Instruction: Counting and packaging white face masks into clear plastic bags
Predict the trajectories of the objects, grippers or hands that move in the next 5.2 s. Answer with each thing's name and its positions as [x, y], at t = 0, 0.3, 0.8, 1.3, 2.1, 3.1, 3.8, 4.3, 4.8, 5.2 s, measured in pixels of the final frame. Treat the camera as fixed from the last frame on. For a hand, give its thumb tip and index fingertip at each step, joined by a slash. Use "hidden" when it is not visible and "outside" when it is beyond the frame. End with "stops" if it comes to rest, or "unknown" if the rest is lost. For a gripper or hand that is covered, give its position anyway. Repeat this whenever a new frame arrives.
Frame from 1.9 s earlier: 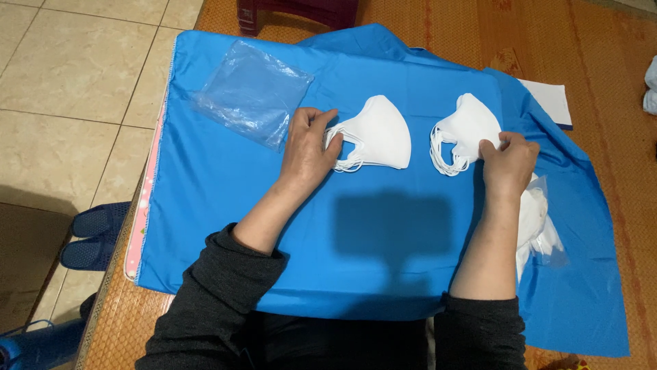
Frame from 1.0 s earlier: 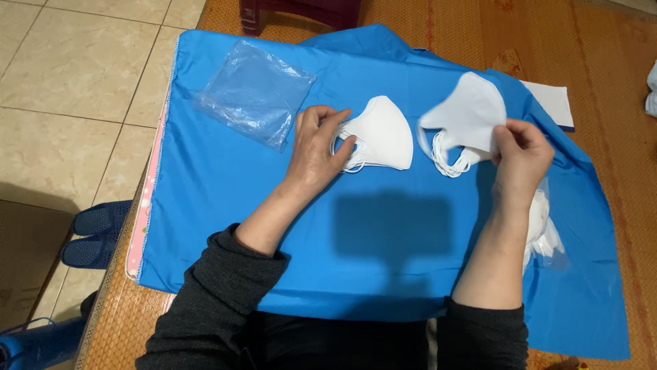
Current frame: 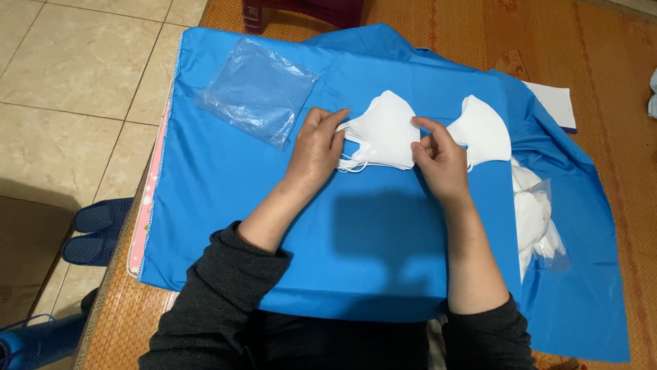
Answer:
white face mask: [483, 129] [483, 129] [483, 129] [483, 129] [479, 127] [458, 116] [394, 126] [385, 131] stops
left hand: [338, 132]/[346, 111] [340, 135]/[343, 115] [335, 143]/[342, 119] [350, 142]/[341, 115] [346, 136]/[340, 109] [375, 147]/[364, 102] [347, 130]/[347, 99] [343, 138]/[345, 115] [347, 142]/[338, 117] [344, 136]/[338, 113]
right hand: [415, 145]/[415, 119] [413, 149]/[405, 132] [411, 147]/[401, 135] [497, 135]/[504, 121] [495, 148]/[505, 139] [478, 129]/[489, 129] [422, 134]/[416, 124] [412, 145]/[405, 134] [432, 137]/[431, 125] [491, 145]/[510, 136]

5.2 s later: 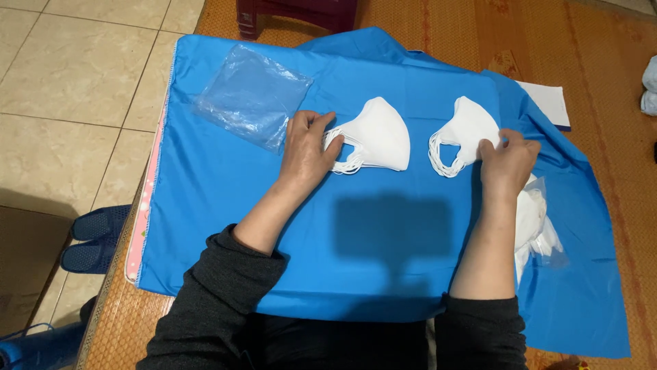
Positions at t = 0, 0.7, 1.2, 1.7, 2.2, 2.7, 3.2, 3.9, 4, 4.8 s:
white face mask: [471, 128] [471, 124] [473, 123] [408, 120] [388, 127] [379, 133] stops
left hand: [338, 138]/[332, 116] [338, 138]/[332, 116] [343, 137]/[339, 111] [375, 159]/[361, 104] [340, 132]/[345, 109] [338, 143]/[336, 118] [339, 148]/[330, 122] [340, 140]/[332, 118] stops
right hand: [484, 144]/[503, 135] [483, 146]/[494, 143] [488, 134]/[491, 131] [435, 136]/[428, 139] [414, 140]/[421, 112] [398, 149]/[395, 133] [413, 142]/[414, 127] [482, 144]/[502, 138] [482, 143]/[499, 138] [487, 145]/[490, 146]

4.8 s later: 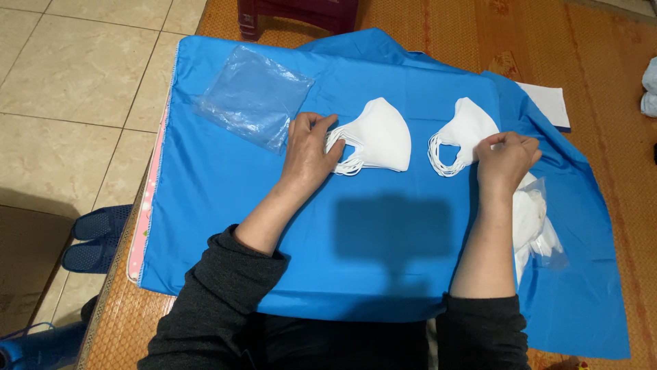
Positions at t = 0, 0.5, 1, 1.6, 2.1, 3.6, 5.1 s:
white face mask: [471, 128] [431, 127] [401, 123] [382, 132] stops
left hand: [339, 143]/[334, 120] [377, 161]/[364, 109] [350, 138]/[350, 106] [336, 137]/[341, 116] [335, 148]/[335, 125] [339, 135]/[334, 117] [343, 140]/[339, 118]
right hand: [488, 146]/[491, 147] [453, 132]/[463, 134] [424, 136]/[424, 129] [408, 145]/[402, 130] [404, 149]/[398, 137] [484, 148]/[503, 141] [490, 137]/[495, 138]

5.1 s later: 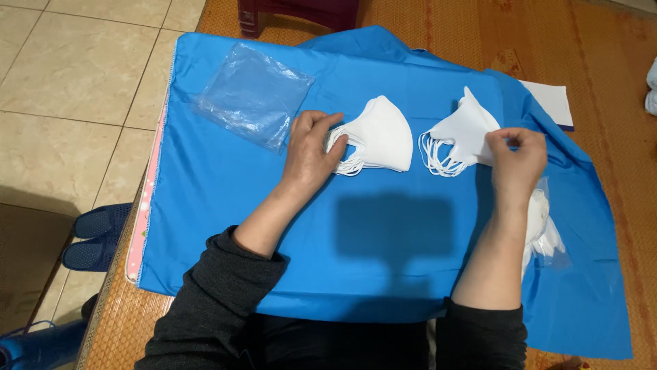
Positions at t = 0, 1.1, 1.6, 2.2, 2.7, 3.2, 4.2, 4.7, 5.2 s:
white face mask: [468, 126] [384, 129] [384, 132] [383, 131] [383, 131] [383, 131] hidden hidden hidden
white face mask: hidden [476, 131] [476, 131] [473, 129] [471, 124] [434, 126] [386, 131] stops
left hand: [344, 138]/[340, 116] [334, 131]/[339, 109] [337, 144]/[335, 120] [343, 143]/[334, 118] [343, 145]/[336, 119] [380, 162]/[360, 98] [339, 135]/[343, 111] [340, 139]/[342, 115] [339, 142]/[335, 119]
right hand: [493, 135]/[498, 136] [405, 140]/[403, 129] [402, 143]/[400, 133] [484, 144]/[502, 139] [488, 136]/[498, 136] [458, 138]/[470, 135] [409, 145]/[411, 122] [415, 142]/[412, 127] [407, 148]/[403, 135]

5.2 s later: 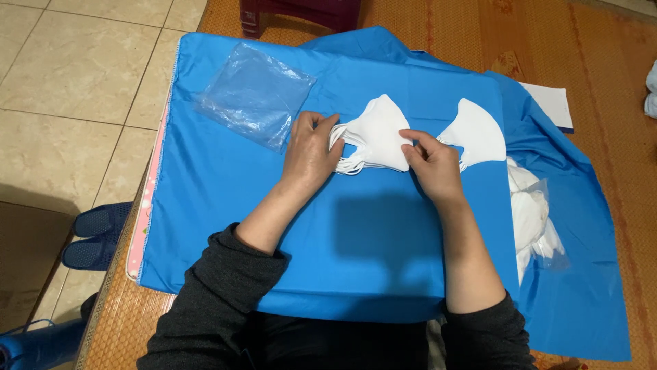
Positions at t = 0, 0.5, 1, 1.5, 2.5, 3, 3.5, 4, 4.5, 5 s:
white face mask: [477, 132] [477, 132] [477, 132] [473, 129] [473, 127] [478, 121] [465, 116] [413, 112] [393, 123] [383, 130]
left hand: [339, 142]/[335, 118] [344, 143]/[336, 119] [343, 142]/[336, 118] [343, 142]/[336, 118] [341, 142]/[335, 117] [344, 140]/[335, 111] [367, 146]/[355, 98] [350, 132]/[350, 101] [340, 131]/[343, 105] [334, 135]/[341, 115]
right hand: [406, 148]/[402, 135] [489, 143]/[505, 132] [486, 146]/[500, 143] [491, 147]/[493, 149] [484, 146]/[495, 142] [499, 131]/[507, 132] [475, 130]/[480, 129] [435, 136]/[446, 109] [418, 139]/[427, 110] [408, 145]/[407, 124]

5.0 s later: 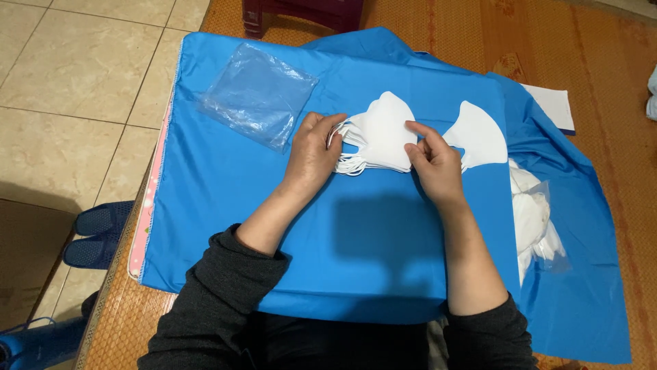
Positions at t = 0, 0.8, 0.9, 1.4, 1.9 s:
white face mask: [478, 134] [478, 134] [478, 134] [475, 129] [469, 118]
left hand: [337, 135]/[343, 115] [343, 145]/[337, 121] [344, 144]/[338, 120] [343, 141]/[337, 119] [355, 140]/[342, 108]
right hand: [410, 146]/[409, 124] [444, 135]/[445, 120] [476, 133]/[484, 118] [486, 148]/[507, 139] [501, 125]/[502, 122]

